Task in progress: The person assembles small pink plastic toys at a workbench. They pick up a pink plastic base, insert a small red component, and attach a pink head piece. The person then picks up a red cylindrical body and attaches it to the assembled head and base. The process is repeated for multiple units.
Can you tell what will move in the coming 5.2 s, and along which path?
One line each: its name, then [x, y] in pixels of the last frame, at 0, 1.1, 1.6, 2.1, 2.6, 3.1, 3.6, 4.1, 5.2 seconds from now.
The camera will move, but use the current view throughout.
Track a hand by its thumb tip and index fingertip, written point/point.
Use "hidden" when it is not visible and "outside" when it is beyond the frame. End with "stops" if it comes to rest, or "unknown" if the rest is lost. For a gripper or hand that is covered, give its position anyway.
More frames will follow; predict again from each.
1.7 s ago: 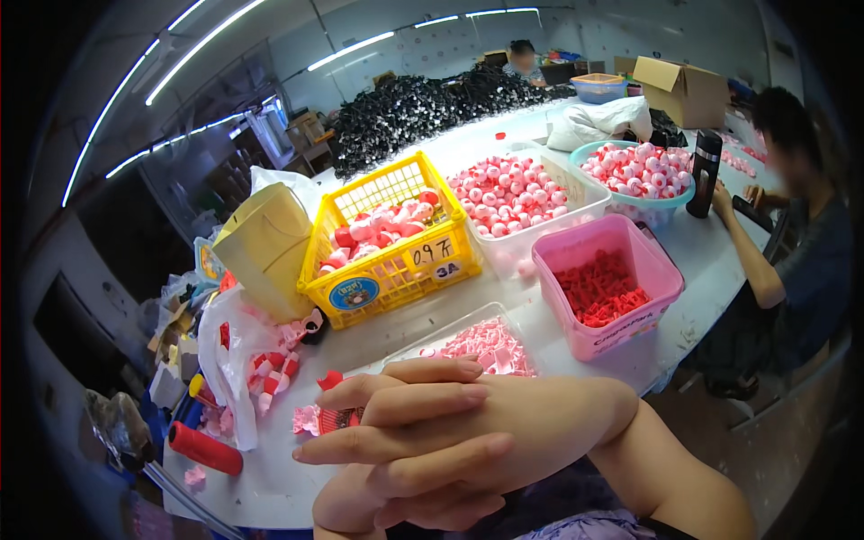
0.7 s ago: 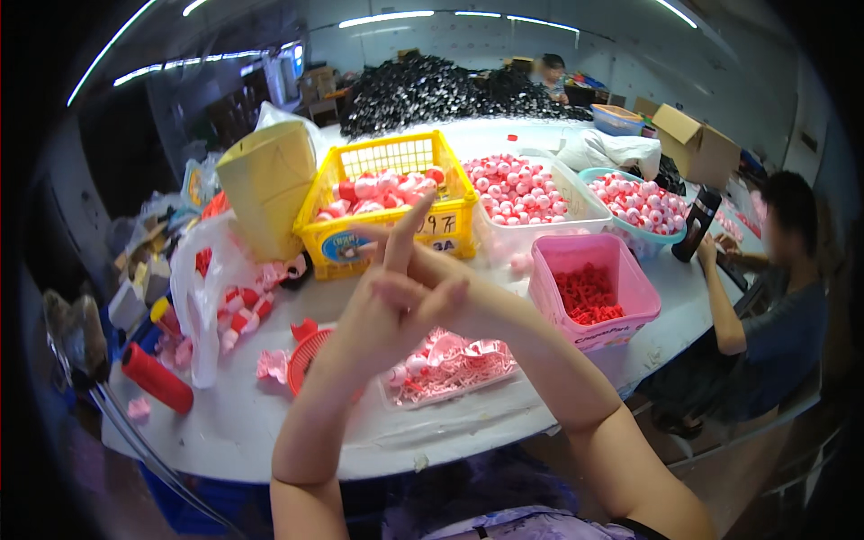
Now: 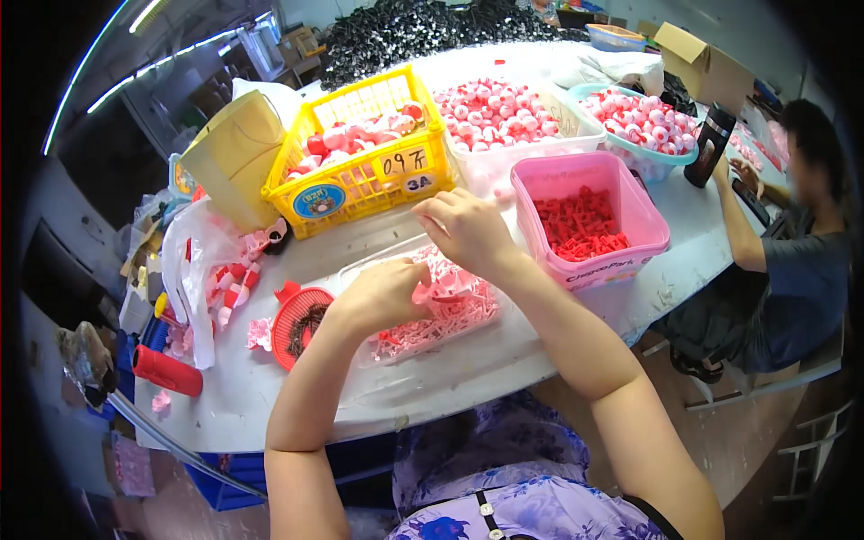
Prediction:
pink pig-shaped toy base shell: [443, 283] [430, 213] [423, 220] [421, 225] [411, 233] [412, 230] [412, 233] [427, 216] [431, 214]
small red plastic insert: hidden hidden hidden [382, 273] [413, 232] [412, 232] [417, 234] [428, 221] [433, 217]
left hand: [433, 313]/[421, 288] [393, 276]/[381, 273] [371, 293]/[372, 284] [378, 279]/[377, 264] [403, 228]/[400, 222] [399, 230]/[397, 225] [405, 239]/[408, 226] [397, 230]/[386, 238] [374, 274]/[365, 266]
right hand: [425, 220]/[426, 215] [437, 191]/[419, 209] [434, 199]/[415, 213] [433, 203]/[413, 216] [425, 213]/[402, 225] [426, 208]/[403, 219] [426, 208]/[400, 222] [449, 198]/[420, 208] [449, 194]/[424, 208]

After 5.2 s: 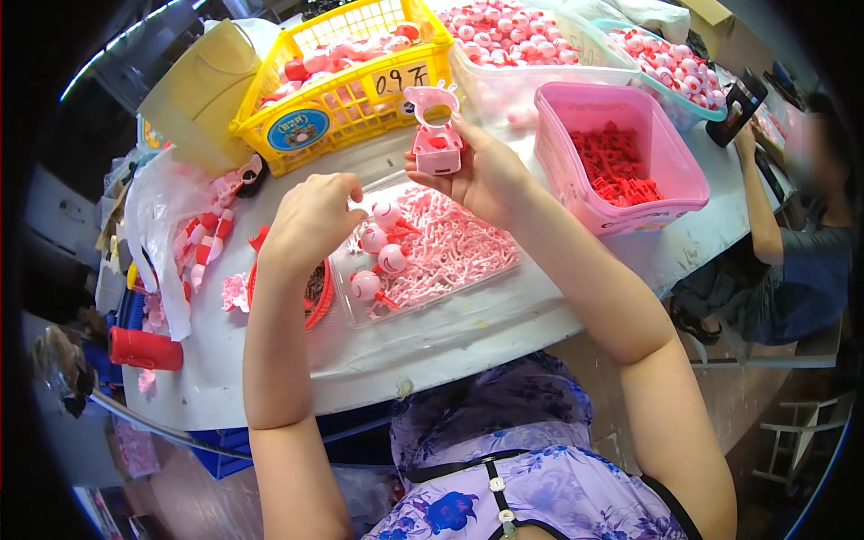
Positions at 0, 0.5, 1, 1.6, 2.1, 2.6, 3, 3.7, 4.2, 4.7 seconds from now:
round pink toy head with red stem: [373, 239] [371, 243] [365, 188] [320, 439] [338, 428] [338, 431] [343, 431] [336, 431] [343, 428] [324, 417]
left hand: [364, 211]/[353, 202] [366, 250]/[361, 231] [342, 196]/[334, 169] [338, 431]/[308, 416] [350, 423]/[330, 416] [346, 420]/[330, 410] [361, 427]/[337, 416] [349, 426]/[333, 410] [351, 425]/[338, 409] [345, 410]/[316, 401]
right hand: [459, 115]/[425, 132] [457, 115]/[425, 133] [441, 115]/[410, 134] [458, 103]/[431, 103] [460, 108]/[435, 109] [458, 105]/[433, 106] [460, 109]/[434, 111] [457, 107]/[431, 109] [449, 107]/[423, 111] [459, 104]/[433, 109]

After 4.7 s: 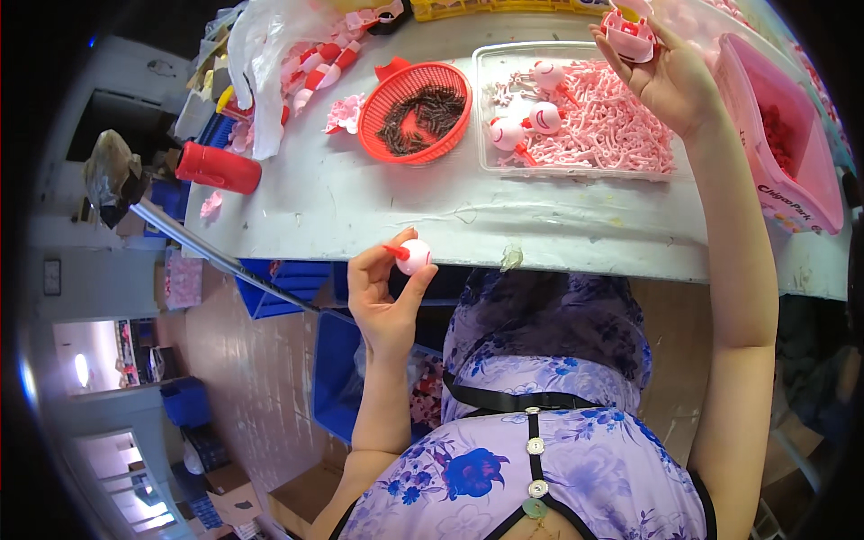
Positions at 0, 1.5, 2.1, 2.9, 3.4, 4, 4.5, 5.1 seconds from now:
pink pig-shaped toy base shell: [628, 32] [599, 36] [590, 33] [571, 62] [577, 59] [580, 48] [582, 40] [585, 42]
small red plastic insert: hidden [600, 42] [590, 36] [571, 60] [576, 57] [580, 46] stops
round pink toy head with red stem: [412, 256] [504, 63] outside [567, 6] [569, 10] [574, 5] outside [584, 1]
left hand: [428, 268]/[399, 247] [524, 90]/[497, 31] outside [559, 25]/outside [563, 28]/outside [559, 19]/outside [571, 9]/outside [573, 23]/outside
right hand: [649, 7]/[621, 0] [625, 23]/[586, 25] [620, 18]/[576, 21] [595, 27]/[548, 51] [600, 28]/[555, 43] [606, 23]/[561, 27] stops

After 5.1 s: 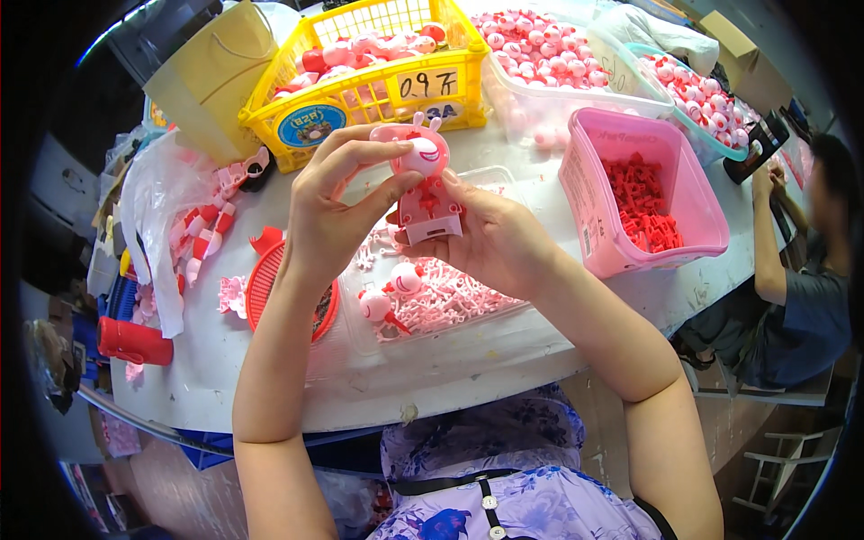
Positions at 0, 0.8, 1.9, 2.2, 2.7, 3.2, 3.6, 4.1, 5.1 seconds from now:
pink pig-shaped toy base shell: [428, 201] [445, 187] [449, 182] [438, 193] [427, 205] stops
small red plastic insert: [429, 202] [447, 186] [450, 182] hidden hidden hidden hidden hidden hidden
round pink toy head with red stem: [423, 157] [440, 149] [448, 147] [437, 157] [431, 166] stops
thin pink toy arms piece: hidden hidden [419, 209] [432, 190] [441, 194] [440, 195] [432, 197] stops
left hand: [414, 184]/[409, 145] [431, 205]/[435, 178] [419, 192]/[423, 185] [414, 175]/[417, 164] [424, 184]/[425, 178] [426, 188]/[429, 181] [421, 189]/[426, 181] [421, 190]/[426, 182] [427, 195]/[434, 183]
right hand: [451, 166]/[407, 186] [469, 154]/[428, 162] [474, 152]/[438, 163] [461, 165]/[421, 175] [450, 189]/[408, 193] [447, 195]/[413, 201] [446, 194]/[415, 191] [441, 198]/[407, 196] [430, 198]/[409, 178]

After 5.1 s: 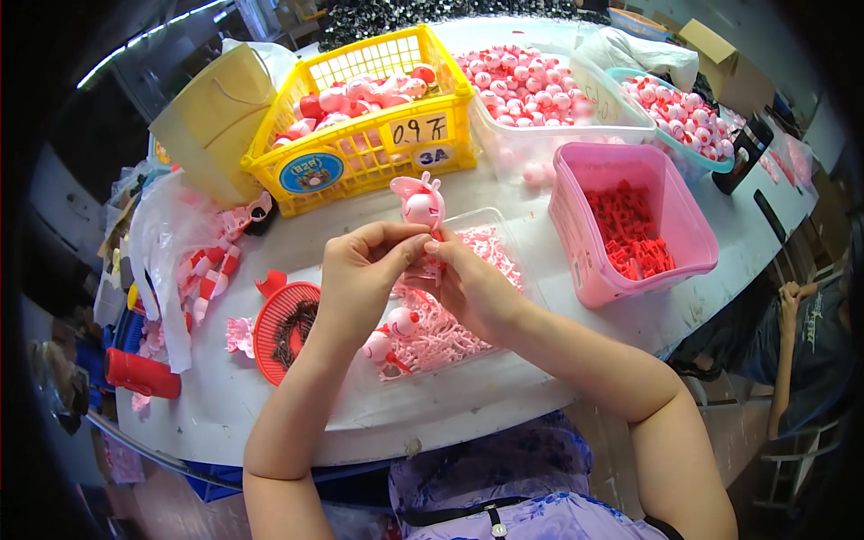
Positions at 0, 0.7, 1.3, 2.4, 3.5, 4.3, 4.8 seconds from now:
pink pig-shaped toy base shell: [423, 246] [419, 241] [418, 238] [426, 240] [436, 233] [429, 239] [426, 251]
round pink toy head with red stem: [423, 211] [418, 203] [414, 202] [420, 210] [434, 197] [426, 205] [415, 214]
thin pink toy arms piece: [427, 244] [429, 237] [429, 238] [433, 242] [436, 224] [429, 231] [423, 231]
left hand: [421, 240]/[428, 229] [422, 238]/[427, 225] [421, 238]/[424, 227] [423, 250]/[422, 237] [376, 225]/[377, 211] [388, 246]/[392, 236] [397, 243]/[406, 197]
right hand: [425, 243]/[405, 224] [432, 232]/[400, 220] [435, 232]/[396, 223] [443, 225]/[412, 219] [452, 215]/[416, 224] [443, 221]/[417, 232] [435, 226]/[413, 225]

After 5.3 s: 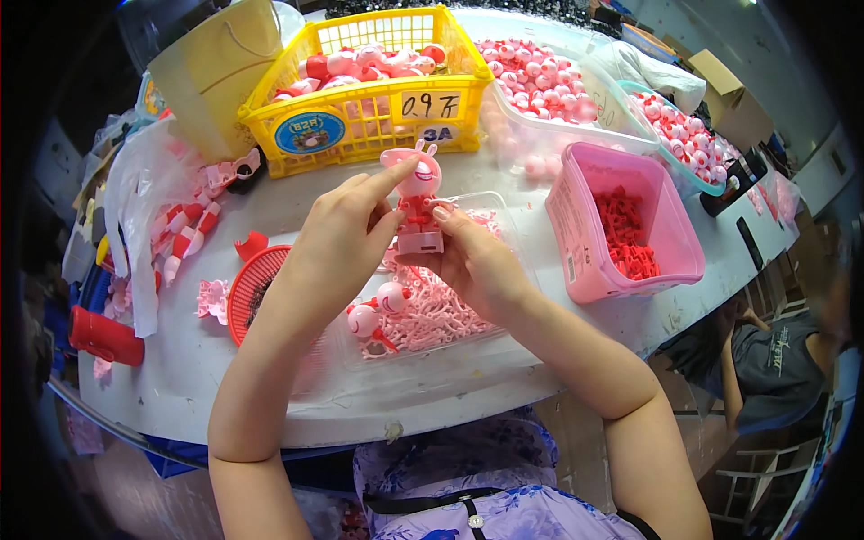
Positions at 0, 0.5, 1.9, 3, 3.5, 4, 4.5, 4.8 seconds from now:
pink pig-shaped toy base shell: [417, 216] [417, 206] [423, 191] [428, 185] [420, 190] stops
small red plastic insert: [420, 219] [417, 208] [424, 194] [429, 187] [420, 192] stops
round pink toy head with red stem: [420, 175] [421, 165] [424, 155] [434, 149] [426, 152] stops
thin pink toy arms piece: [421, 204] [421, 194] [426, 179] [431, 173] [424, 177] stops
left hand: [391, 217]/[415, 156] [394, 203]/[400, 169] [385, 172]/[390, 162] [361, 161]/[369, 155] [378, 171]/[381, 166] [382, 175]/[384, 171] [379, 176]/[380, 176] [377, 175]/[378, 175]
right hand: [439, 205]/[409, 203] [446, 194]/[414, 191] [462, 179]/[417, 186] [462, 179]/[429, 174] [454, 187]/[420, 181] [454, 187]/[419, 180] [455, 186]/[414, 181] [461, 184]/[414, 185]

